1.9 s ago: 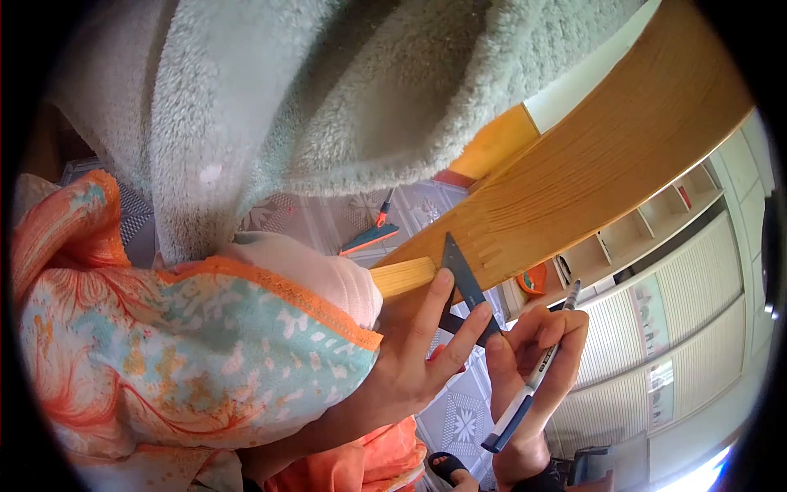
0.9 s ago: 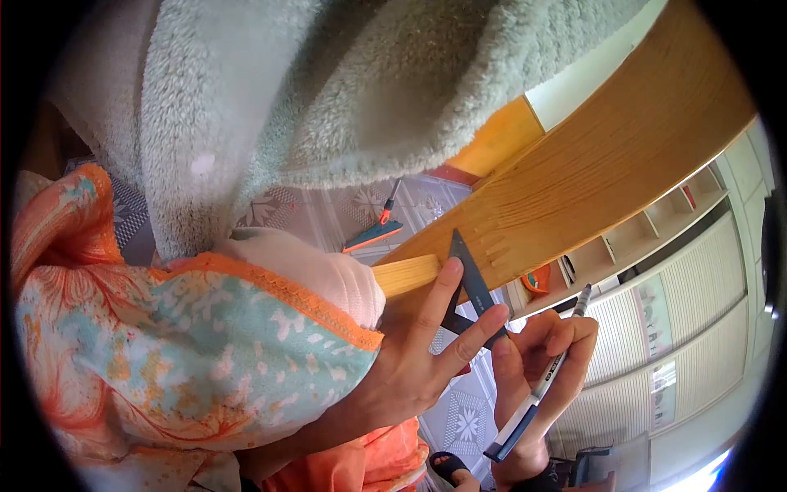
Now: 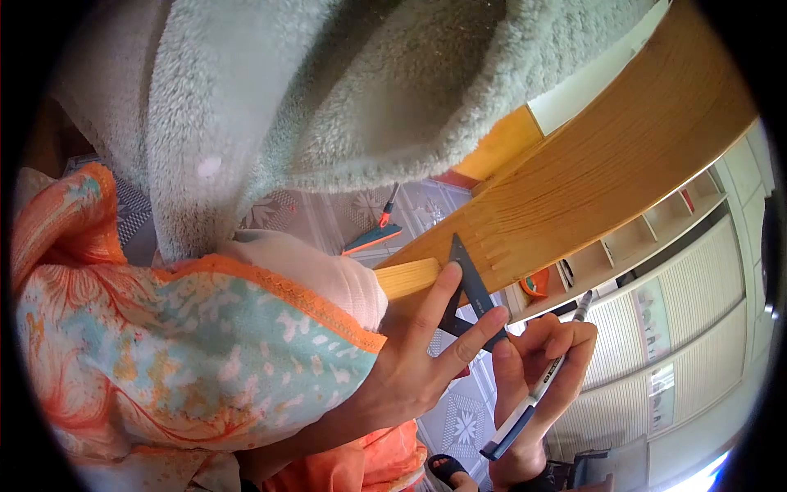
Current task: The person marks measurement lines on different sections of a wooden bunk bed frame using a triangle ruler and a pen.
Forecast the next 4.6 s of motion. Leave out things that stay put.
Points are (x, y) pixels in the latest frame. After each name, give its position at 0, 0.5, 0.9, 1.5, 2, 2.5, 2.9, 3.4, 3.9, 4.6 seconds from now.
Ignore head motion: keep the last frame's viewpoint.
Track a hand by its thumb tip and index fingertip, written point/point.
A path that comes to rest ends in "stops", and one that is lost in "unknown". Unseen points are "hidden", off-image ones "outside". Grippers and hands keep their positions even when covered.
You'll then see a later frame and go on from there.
blue triangle ruler: (476, 296) (479, 306) (480, 306) (481, 306) (479, 303) (484, 302) (483, 307) (497, 297) stops
white and dark blue pen: (541, 383) (542, 383) (541, 384) (542, 383) (538, 379) (585, 386) (543, 336) (580, 283) (569, 277) (561, 272)
pink plastic clip: (462, 370) (455, 367) (455, 367) (456, 367) (455, 363) (456, 360) (458, 362) (474, 353) stops
left hand: (435, 362)/(491, 313) (448, 360)/(470, 290) (435, 357)/(465, 293) (445, 364)/(466, 295) (442, 359)/(464, 293) (433, 351)/(466, 287) (438, 353)/(462, 295) (452, 355)/(474, 285) (458, 354)/(473, 283) (456, 347)/(473, 278)
right hand: (499, 336)/(545, 343) (503, 335)/(549, 345) (504, 334)/(547, 345) (500, 336)/(546, 345) (497, 330)/(542, 341) (557, 357)/(595, 342) (483, 304)/(479, 268) (519, 257)/(517, 244) (512, 252)/(506, 234) (505, 245)/(499, 228)

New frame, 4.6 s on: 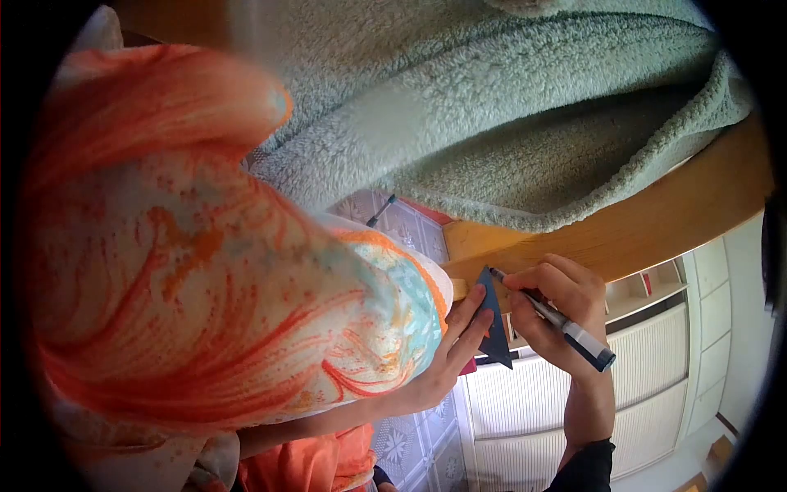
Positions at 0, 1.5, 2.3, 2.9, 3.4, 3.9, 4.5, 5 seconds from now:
blue triangle ruler: (493, 326) (493, 327) (485, 334) (492, 336) (499, 337) (484, 357) (480, 392) (478, 428)
white and dark blue pen: (552, 317) (563, 307) (548, 321) (563, 329) (591, 339) (528, 411) (512, 416) (505, 432)
pink plastic clip: (469, 365) (467, 368) (461, 373) (467, 375) (473, 377) (461, 397) (459, 403) (450, 415)
left hand: (448, 361)/(481, 310) (444, 366)/(485, 314) (437, 370)/(475, 319) (446, 374)/(484, 322) (470, 379)/(484, 326) (454, 376)/(477, 346) (443, 403)/(474, 379) (452, 406)/(459, 381)
right hand: (519, 292)/(519, 279) (525, 287)/(525, 277) (510, 301)/(511, 294) (529, 313)/(531, 312) (552, 334)/(555, 327) (493, 383)/(526, 386) (499, 394)/(515, 403) (484, 423)/(505, 422)

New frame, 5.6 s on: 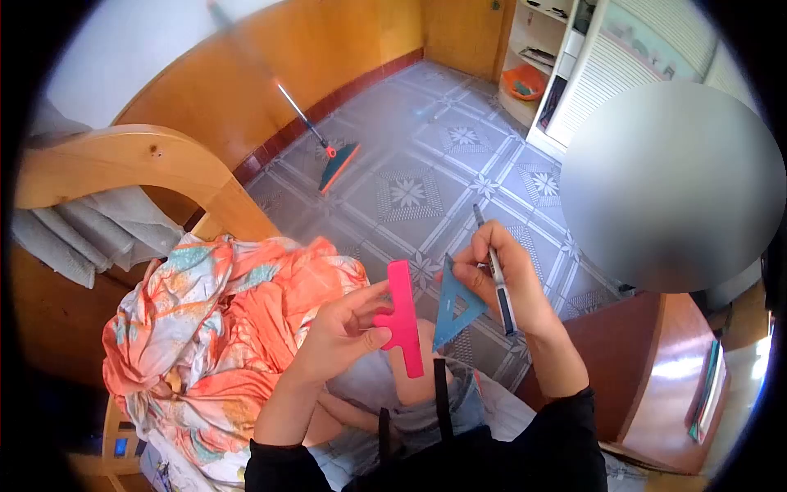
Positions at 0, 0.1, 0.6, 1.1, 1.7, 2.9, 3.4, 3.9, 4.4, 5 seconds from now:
blue triangle ruler: (455, 303) (476, 327) (455, 329) (451, 337) (453, 333) (443, 342) (438, 329) (432, 317) (471, 300) (427, 325)
white and dark blue pen: (496, 271) (523, 292) (534, 352) (524, 368) (527, 361) (521, 329) (511, 329) (489, 338) (516, 320) (487, 346)
pink plastic clip: (402, 320) (418, 346) (415, 371) (414, 357) (418, 356) (412, 371) (410, 360) (412, 346) (421, 359) (403, 354)
left hand: (393, 330)/(390, 276) (408, 362)/(407, 303) (404, 390)/(396, 354) (403, 377)/(390, 337) (410, 376)/(396, 338) (399, 381)/(393, 343) (401, 372)/(388, 335) (404, 359)/(383, 329) (416, 371)/(400, 343) (394, 366)/(379, 335)
right hand: (457, 263)/(480, 256) (480, 281)/(505, 274) (498, 323)/(527, 320) (491, 337)/(521, 338) (494, 330)/(523, 333) (475, 333)/(490, 305) (458, 336)/(463, 324) (455, 318)/(455, 319) (494, 289)/(486, 281) (446, 332)/(444, 323)

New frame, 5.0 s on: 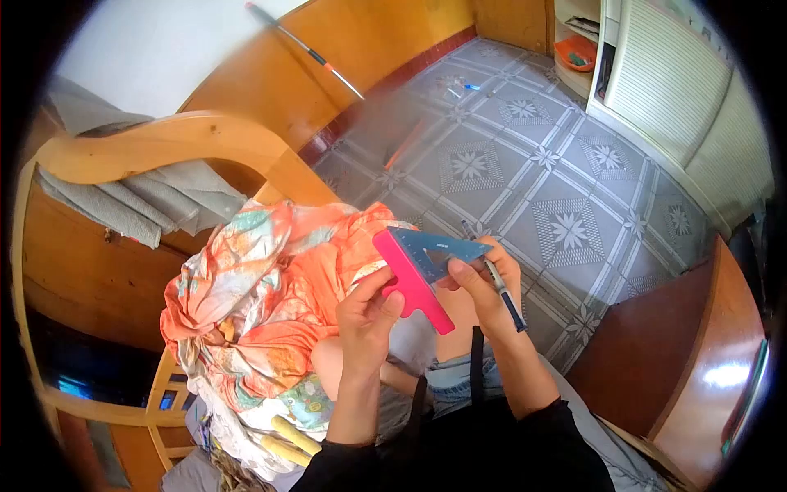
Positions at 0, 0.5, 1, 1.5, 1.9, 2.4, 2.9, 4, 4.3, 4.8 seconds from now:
blue triangle ruler: (435, 253) (435, 251) (434, 243) (440, 273) (446, 255) (438, 251) stops
left hand: (400, 292)/(392, 263) (400, 295)/(393, 266) (412, 296)/(406, 267) (403, 301)/(403, 275) (404, 303)/(401, 275) stops
right hand: (453, 261)/(454, 253) (451, 259)/(458, 260) (455, 257)/(448, 254) (449, 277)/(452, 268) (457, 258)/(462, 260) (446, 257)/(454, 260) stops

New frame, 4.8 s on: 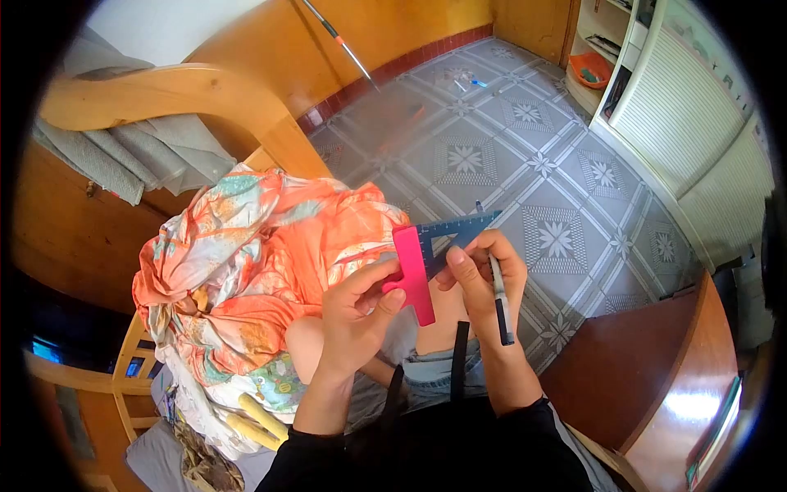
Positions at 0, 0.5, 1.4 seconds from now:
blue triangle ruler: (445, 240) (349, 195) (289, 141)
white and dark blue pen: (497, 277) (388, 217) (302, 148)
pink plastic clip: (412, 277) (335, 231) (277, 155)
left hand: (402, 290)/(400, 259) (337, 237)/(328, 222) (280, 161)/(272, 159)
right hand: (453, 248)/(457, 250) (353, 200)/(357, 196) (289, 142)/(295, 129)

